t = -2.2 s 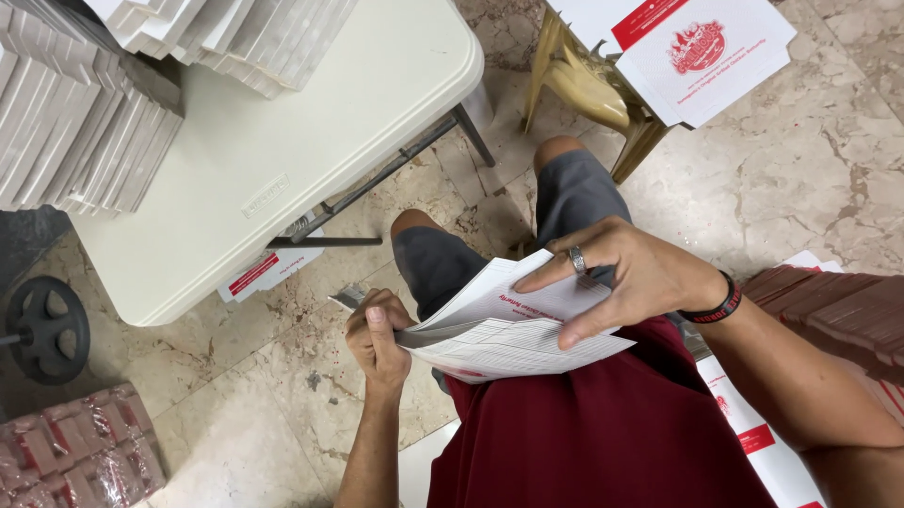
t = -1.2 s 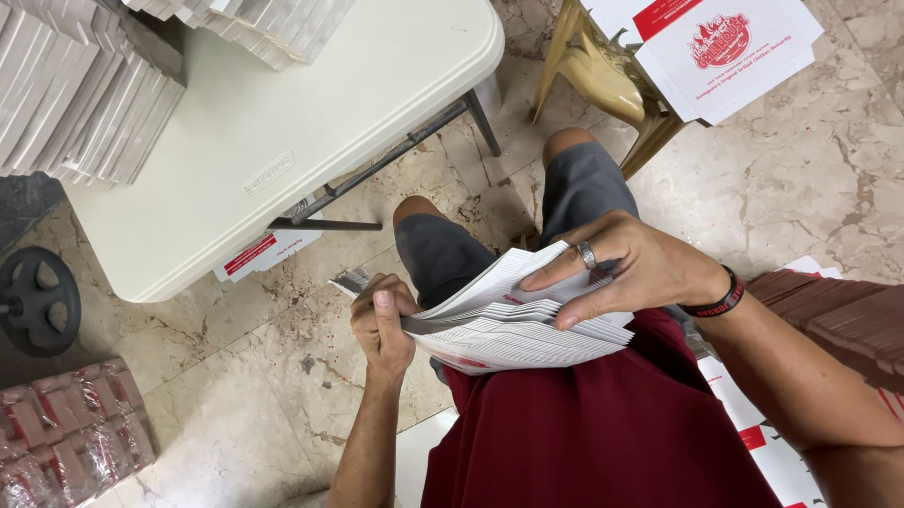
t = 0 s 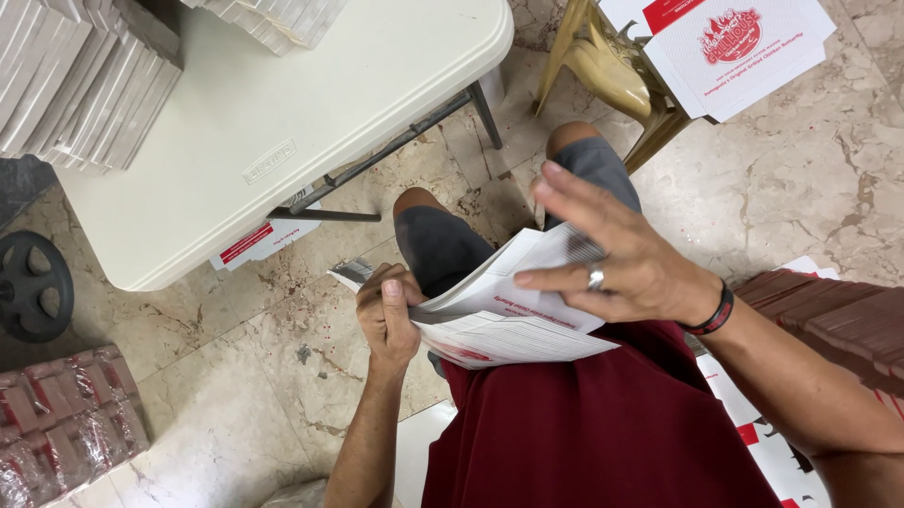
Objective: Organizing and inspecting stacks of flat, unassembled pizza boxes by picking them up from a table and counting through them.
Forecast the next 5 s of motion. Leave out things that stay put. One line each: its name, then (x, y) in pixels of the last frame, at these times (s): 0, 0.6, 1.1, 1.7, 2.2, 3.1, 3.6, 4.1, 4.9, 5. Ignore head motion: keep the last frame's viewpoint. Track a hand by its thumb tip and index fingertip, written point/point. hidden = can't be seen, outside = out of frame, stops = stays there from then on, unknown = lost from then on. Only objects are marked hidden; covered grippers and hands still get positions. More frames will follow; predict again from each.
bundle of flat white-and-red pizza boxes: (484, 306) (482, 305) (477, 306) (478, 306) (472, 308) (466, 314) (464, 314) (482, 291) (413, 228) (380, 310)
few flat white-and-red pizza box sheets: hidden hidden hidden hidden hidden hidden hidden (480, 306) (501, 229) (498, 181)
left hand: (393, 280)/(417, 313) (393, 280)/(416, 312) (395, 281)/(418, 315) (397, 279)/(420, 313) (401, 278)/(426, 309) (404, 274)/(428, 306) (408, 272)/(427, 305) (444, 212)/(447, 257) (308, 230)/(331, 210) (265, 266)/(289, 235)
right hand: (548, 279)/(519, 280) (545, 329)/(517, 280) (529, 287)/(502, 285) (534, 326)/(510, 278) (528, 341)/(496, 290) (511, 299)/(486, 296) (513, 323)/(493, 288) (543, 269)/(531, 273) (590, 130)/(598, 142) (700, 22)/(710, 45)

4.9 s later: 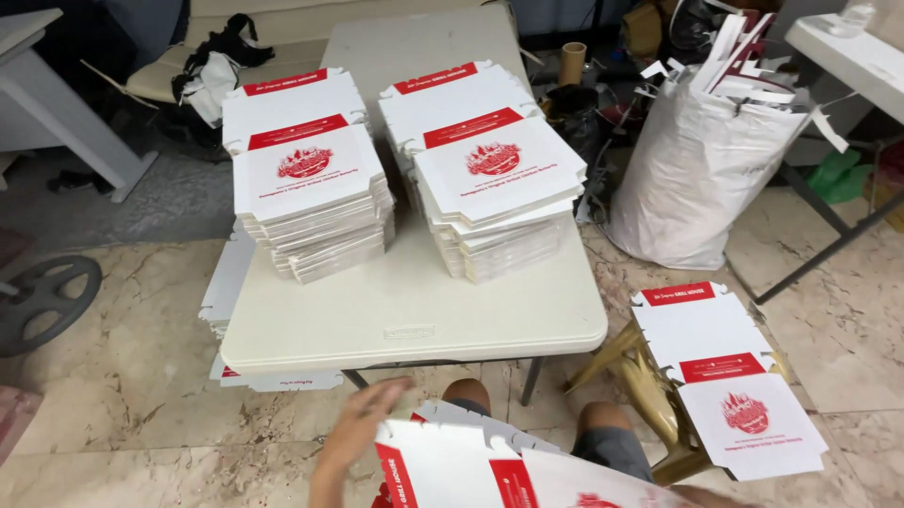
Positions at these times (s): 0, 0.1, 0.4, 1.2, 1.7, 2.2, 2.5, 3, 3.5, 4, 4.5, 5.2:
bundle of flat white-and-red pizza boxes: (473, 430) (400, 494) (517, 482) outside (482, 270) (487, 264) (536, 277) (757, 375) (718, 361) (731, 361) (713, 371) (716, 365)
few flat white-and-red pizza box sheets: (516, 477) (545, 428) (509, 76) (478, 135) (478, 135) (478, 135) (478, 135) (478, 135) hidden hidden hidden hidden
left hand: (399, 388)/(415, 383) (339, 399)/(364, 384) (433, 461)/(409, 441) (442, 467)/(438, 447) (345, 285)/(302, 239) (355, 290)/(345, 262) (388, 306)/(376, 282) (726, 270)/(723, 265) (709, 274)/(694, 268) (703, 285)/(678, 290) (692, 282)/(676, 287) (628, 291)/(630, 267)
right hand: (620, 426)/(626, 440) (722, 390)/(729, 408) (650, 132)/(668, 129) outside/(682, 487) (644, 259)/(676, 215) (645, 249)/(693, 210) (712, 290)/(719, 263) (850, 497)/(859, 500) (800, 472)/(805, 479) (805, 399)/(797, 442) (802, 472)/(789, 483) (849, 422)/(871, 435)

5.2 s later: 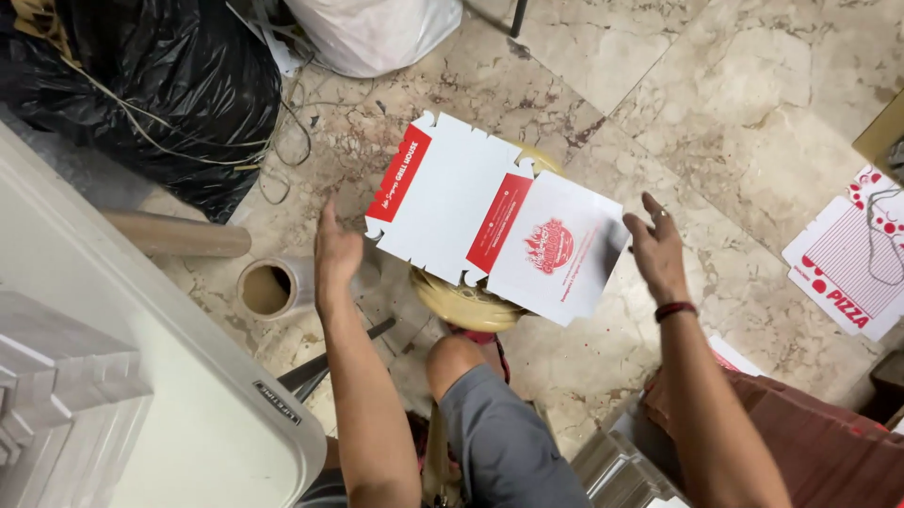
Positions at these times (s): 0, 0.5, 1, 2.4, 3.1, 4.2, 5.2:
bundle of flat white-and-red pizza boxes: (497, 222) (497, 225) (497, 226) (498, 230) (498, 214) (458, 380) (458, 380)
left hand: (345, 249)/(331, 200) (381, 250)/(373, 218) (384, 253)/(366, 212) (451, 317)/(448, 313) (561, 294)/(542, 300) outside outside
right hand: (626, 211)/(646, 196) (603, 223)/(606, 202) (602, 205)/(630, 199) (630, 234)/(652, 235) (550, 199)/(589, 206) outside outside

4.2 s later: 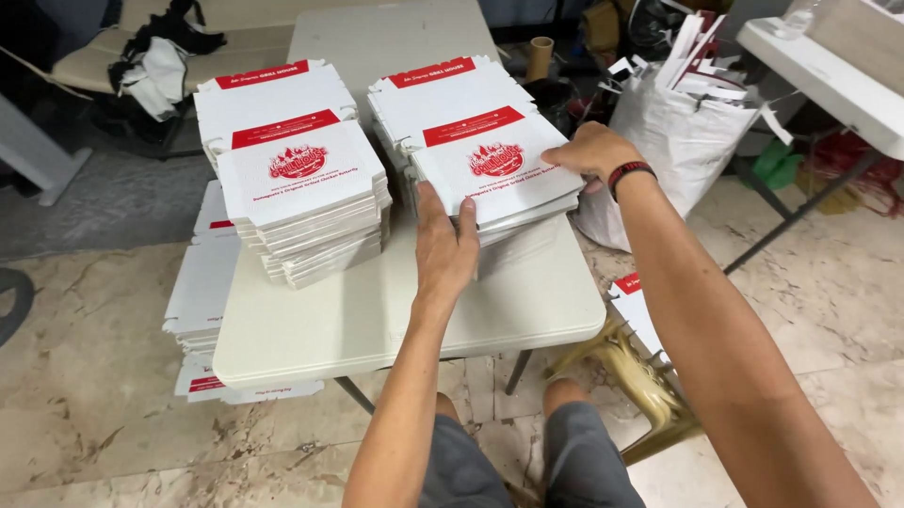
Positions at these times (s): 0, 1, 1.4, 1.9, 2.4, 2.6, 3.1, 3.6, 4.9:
thick bundle of flat white-and-red pizza boxes: (475, 144) (470, 121) (521, 171) (505, 258) (482, 244) (478, 245) (474, 249) (490, 255) outside
left hand: (464, 200)/(424, 188) (435, 185)/(399, 182) (493, 421)/(479, 330) (419, 327)/(413, 311) (383, 293)/(363, 259) (381, 278)/(346, 238) (377, 273)/(352, 244) (409, 303)/(379, 316) (390, 452)/(367, 428)
right hand: (535, 162)/(575, 155) (533, 117)/(531, 122) (588, 281)/(578, 277) (729, 241)/(720, 245) (620, 229)/(624, 203) (595, 253)/(605, 236) (599, 230)/(603, 214) (613, 247)/(625, 266) (495, 458)/(533, 436)

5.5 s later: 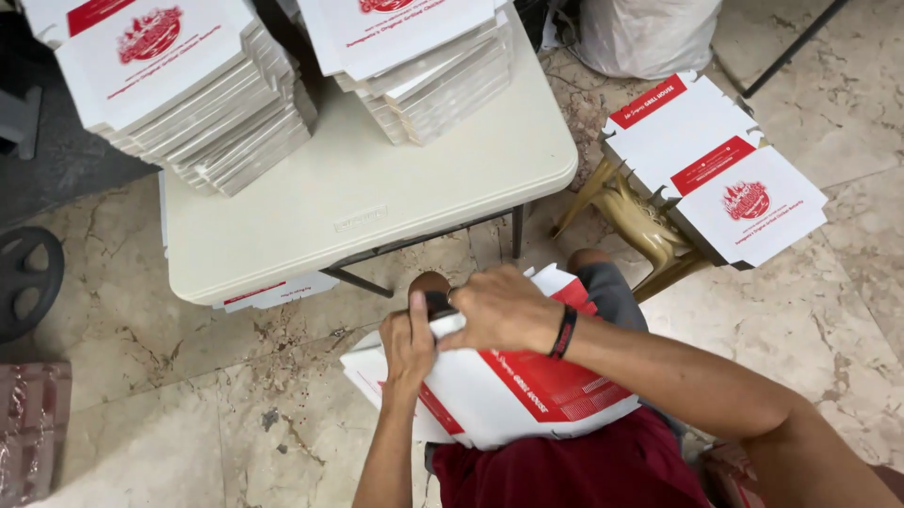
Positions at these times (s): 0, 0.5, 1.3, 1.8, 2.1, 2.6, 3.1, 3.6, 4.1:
thick bundle of flat white-and-red pizza boxes: (480, 374) (504, 380) (507, 387) (507, 369) (508, 365) (505, 370) (502, 374) (502, 373) (496, 367)
left hand: (427, 292)/(440, 317) (393, 328)/(415, 366) (389, 343)/(414, 380) (392, 340)/(408, 376) (391, 338)/(406, 375) (392, 337)/(408, 375) (394, 340)/(409, 376) (394, 341)/(409, 377) (398, 337)/(404, 371)
right hand: (440, 345)/(474, 324) (568, 378)/(554, 361) (561, 374)/(534, 352) (558, 376)/(533, 330) (551, 358)/(528, 320) (551, 380)/(529, 333) (549, 350)/(526, 343) (545, 376)/(526, 334) (536, 384)/(516, 329)

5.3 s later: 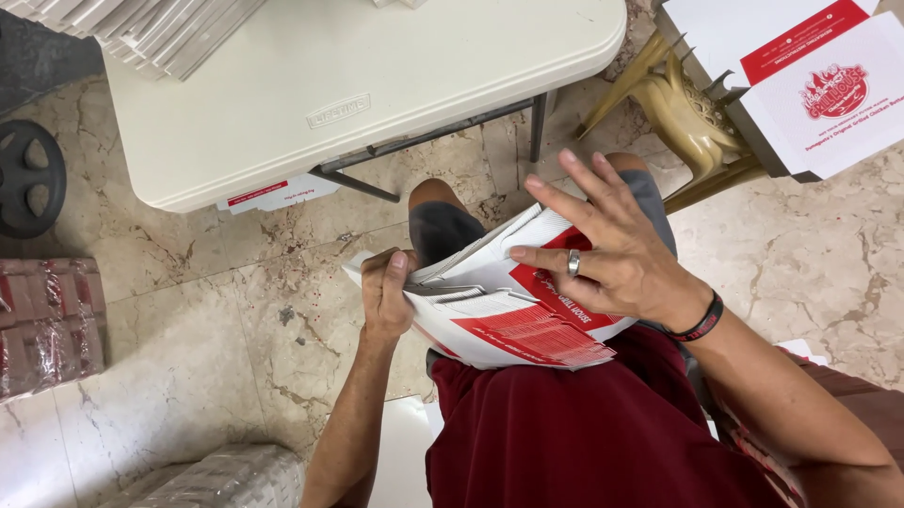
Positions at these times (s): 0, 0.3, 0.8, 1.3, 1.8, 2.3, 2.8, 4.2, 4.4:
right hand: (548, 259)/(512, 251) (537, 325)/(515, 255) (536, 267)/(521, 250) (535, 317)/(515, 261) (529, 275)/(505, 271) (523, 324)/(505, 268) (518, 278)/(495, 269) (514, 280)/(486, 273) (507, 330)/(487, 273)

